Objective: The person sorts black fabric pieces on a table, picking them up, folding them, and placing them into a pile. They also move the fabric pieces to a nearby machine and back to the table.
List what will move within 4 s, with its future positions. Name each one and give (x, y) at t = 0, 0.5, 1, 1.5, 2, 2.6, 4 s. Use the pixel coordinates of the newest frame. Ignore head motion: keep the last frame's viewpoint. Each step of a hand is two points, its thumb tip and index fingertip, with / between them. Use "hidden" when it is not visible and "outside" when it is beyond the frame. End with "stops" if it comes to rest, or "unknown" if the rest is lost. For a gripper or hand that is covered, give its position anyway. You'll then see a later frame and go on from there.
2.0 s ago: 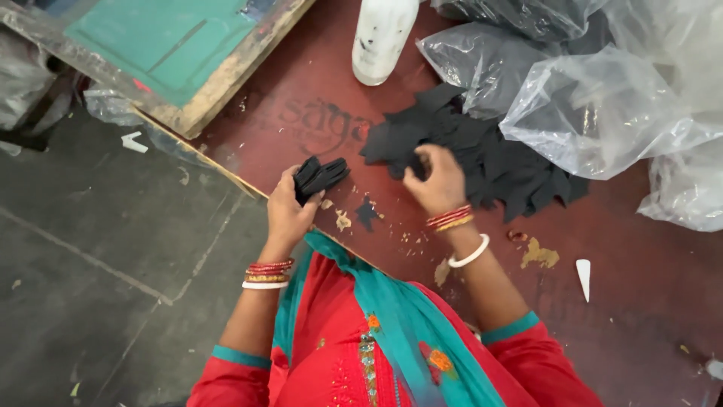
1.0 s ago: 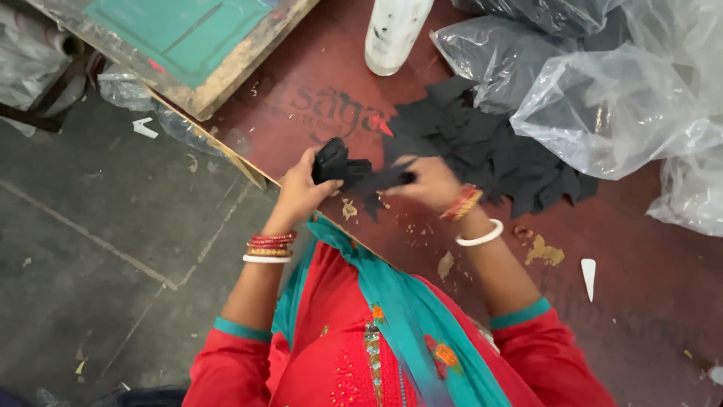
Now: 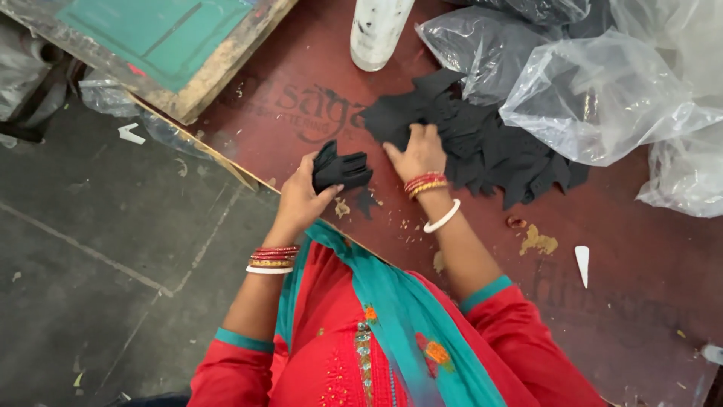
white plastic bottle: (380, 31) (380, 31) (380, 31) (380, 31) (380, 31) (380, 31) (463, 138)
stack of black fabric pieces: (340, 170) (340, 170) (396, 192) (412, 202) (423, 202) (458, 204) (499, 213)
black fabric piece: (391, 119) (389, 111) (405, 198) hidden hidden hidden hidden
left hand: (339, 187)/(318, 153) (340, 188)/(318, 152) (390, 200)/(386, 163) (413, 227)/(407, 160) (433, 225)/(426, 159) (455, 206)/(445, 150) (489, 178)/(540, 162)
right hand: (384, 148)/(415, 129) (393, 138)/(410, 119) (413, 207)/(413, 168) (416, 224)/(425, 182) (413, 225)/(428, 184) (523, 247)/(515, 232) (526, 207)/(526, 193)

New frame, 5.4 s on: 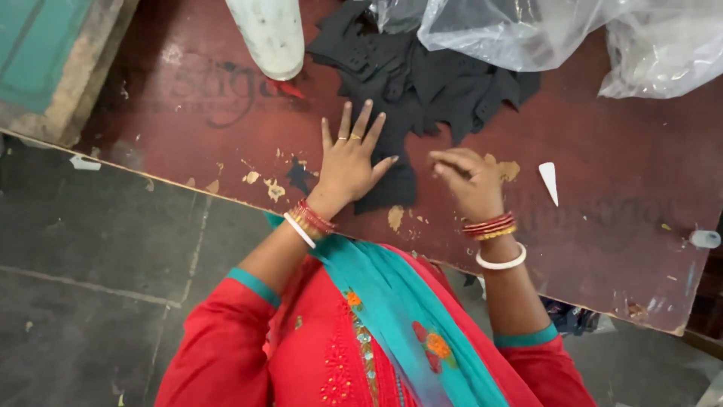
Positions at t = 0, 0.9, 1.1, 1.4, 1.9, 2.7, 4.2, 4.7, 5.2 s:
stack of black fabric pieces: (385, 170) (333, 160) stops
black fabric piece: hidden (362, 187) (361, 186) (251, 152) (242, 153) (242, 153) hidden hidden hidden
black fabric piece: hidden hidden hidden hidden (370, 181) (277, 147) hidden hidden hidden
black fabric piece: hidden hidden hidden hidden hidden (372, 178) (275, 144) (275, 144) hidden
black fabric piece: hidden hidden hidden hidden hidden hidden (367, 187) (362, 186) (305, 168)
left hand: (394, 162)/(385, 116) (356, 211)/(357, 169) (355, 212)/(355, 180) (328, 199)/(315, 155) (355, 209)/(363, 174) (357, 206)/(369, 170) (333, 202)/(328, 147) (354, 203)/(356, 151) (288, 179)/(274, 163)
right hand: (440, 166)/(436, 154) (379, 214)/(369, 204) (405, 196)/(400, 186) (395, 194)/(390, 183) (389, 208)/(379, 197) (379, 206)/(369, 198) (401, 192)/(396, 182) (376, 212)/(366, 202) (414, 190)/(410, 181)

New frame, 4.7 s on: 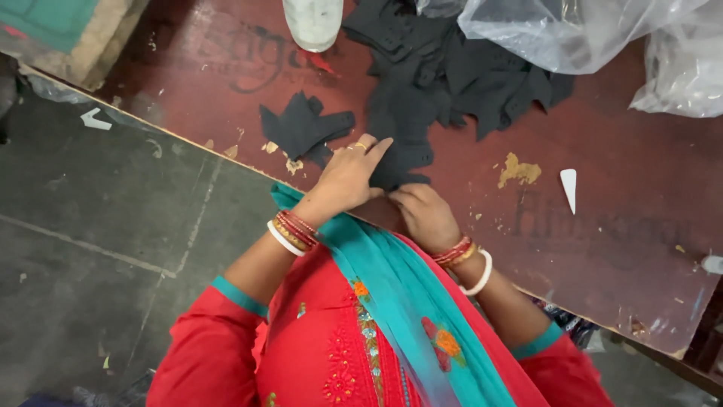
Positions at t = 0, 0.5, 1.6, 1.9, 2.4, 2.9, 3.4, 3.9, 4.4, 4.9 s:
black fabric piece: (392, 176) (338, 152) hidden hidden hidden hidden hidden hidden hidden hidden
black fabric piece: hidden hidden (386, 161) (343, 142) (332, 124) (286, 99) stops
black fabric piece: hidden hidden hidden hidden hidden (373, 160) (362, 165) (295, 145) stops
left hand: (382, 192)/(391, 141) (320, 160)/(309, 143) (373, 183)/(379, 158) (334, 164)/(334, 132) (313, 153)/(331, 98) (361, 183)/(360, 137) (354, 159)/(356, 145) (360, 150)/(347, 144) (381, 152)/(392, 120) (372, 146)/(369, 133)
right hand: (403, 203)/(394, 192) (444, 187)/(441, 177) (445, 188)/(442, 177) (454, 187)/(452, 176) (457, 185)/(455, 174) (389, 186)/(383, 175) (376, 193)/(362, 179) (404, 163)/(400, 153) (412, 189)/(404, 179) (437, 170)/(433, 158)

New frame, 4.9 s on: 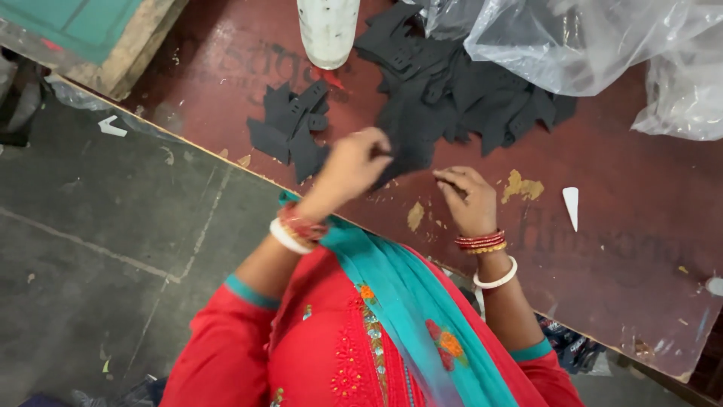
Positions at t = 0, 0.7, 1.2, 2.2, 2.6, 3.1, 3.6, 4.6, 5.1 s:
black fabric piece: hidden hidden hidden hidden (399, 181) (406, 188) (318, 144) (312, 139) (312, 139)
black fabric piece: hidden hidden hidden hidden hidden hidden hidden (415, 168) (417, 184)
left hand: (380, 158)/(378, 146) (382, 146)/(378, 122) (408, 154)/(403, 152) (382, 171)/(386, 136) (389, 202)/(394, 165) (388, 200)/(388, 187) (312, 164)/(307, 162) (399, 181)/(409, 142) (405, 178)/(410, 149)
right hand: (442, 183)/(439, 171) (396, 172)/(389, 159) (423, 189)/(416, 177) (438, 189)/(438, 178) (407, 195)/(404, 185) (422, 207)/(420, 198) (446, 194)/(446, 183) (410, 200)/(405, 190) (445, 182)/(443, 172)

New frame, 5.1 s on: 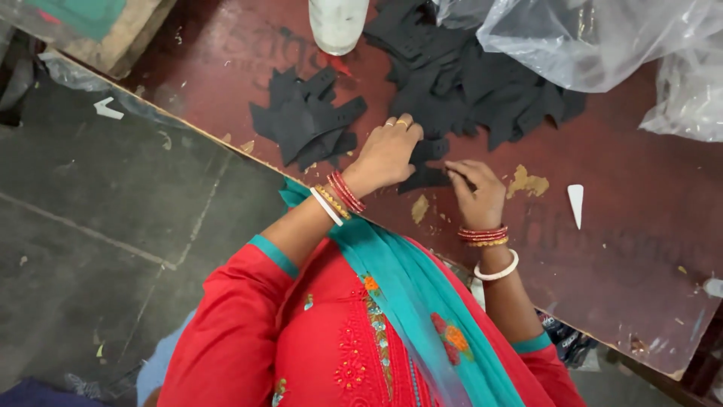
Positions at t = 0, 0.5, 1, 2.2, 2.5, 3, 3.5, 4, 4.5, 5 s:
black fabric piece: (423, 175) (331, 132) (322, 136) hidden hidden hidden hidden hidden hidden hidden
black fabric piece: hidden hidden hidden hidden hidden hidden hidden hidden (429, 161) (360, 179)
left hand: (412, 168)/(418, 139) (322, 130)/(308, 104) (394, 155)/(398, 119) (388, 136)/(385, 115) (387, 133)/(383, 116) (405, 99)/(415, 78) (400, 151)/(396, 121) (392, 178)/(394, 164) (419, 156)/(413, 139) (362, 193)/(348, 154)
right hand: (452, 174)/(451, 164) (452, 170)/(451, 157) (412, 157)/(408, 146) (406, 149)/(403, 139) (406, 175)/(400, 164) (449, 169)/(449, 157) (451, 176)/(451, 166) (410, 182)/(405, 170) (452, 186)/(451, 176) (450, 186)/(450, 176)

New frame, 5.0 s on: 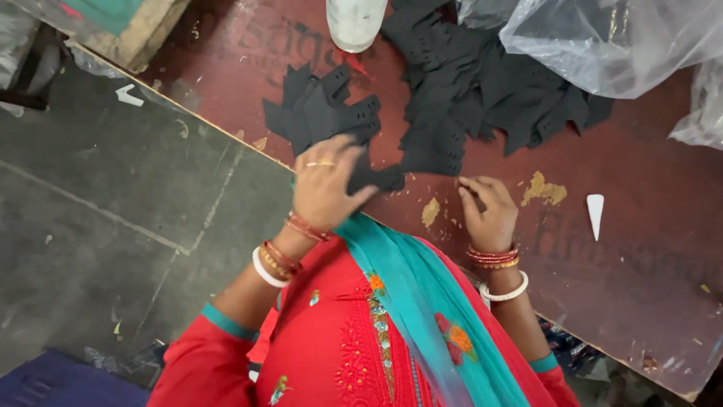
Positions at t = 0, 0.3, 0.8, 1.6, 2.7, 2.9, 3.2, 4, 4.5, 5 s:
black fabric piece: hidden hidden (437, 160) (421, 178) hidden hidden hidden hidden hidden hidden
black fabric piece: hidden hidden hidden hidden (415, 146) (425, 145) (438, 154) hidden hidden hidden
black fabric piece: hidden hidden hidden hidden hidden hidden hidden (425, 141) (453, 152) (384, 189)
left hand: (374, 192)/(361, 152) (385, 204)/(401, 182) (415, 168)/(430, 133) (411, 195)/(424, 161) (403, 159)/(439, 124) (401, 161)/(440, 128) (422, 161)/(436, 118) (415, 152)/(442, 121) (427, 156)/(441, 135) (366, 200)/(387, 181)
right hand: (464, 189)/(464, 179) (469, 192)/(471, 181) (467, 185)/(468, 175) (429, 210)/(422, 195) (428, 161)/(424, 148) (422, 175)/(417, 163) (456, 174)/(455, 166) (439, 149)/(435, 138) (472, 183)/(472, 173) (474, 192)/(473, 182)

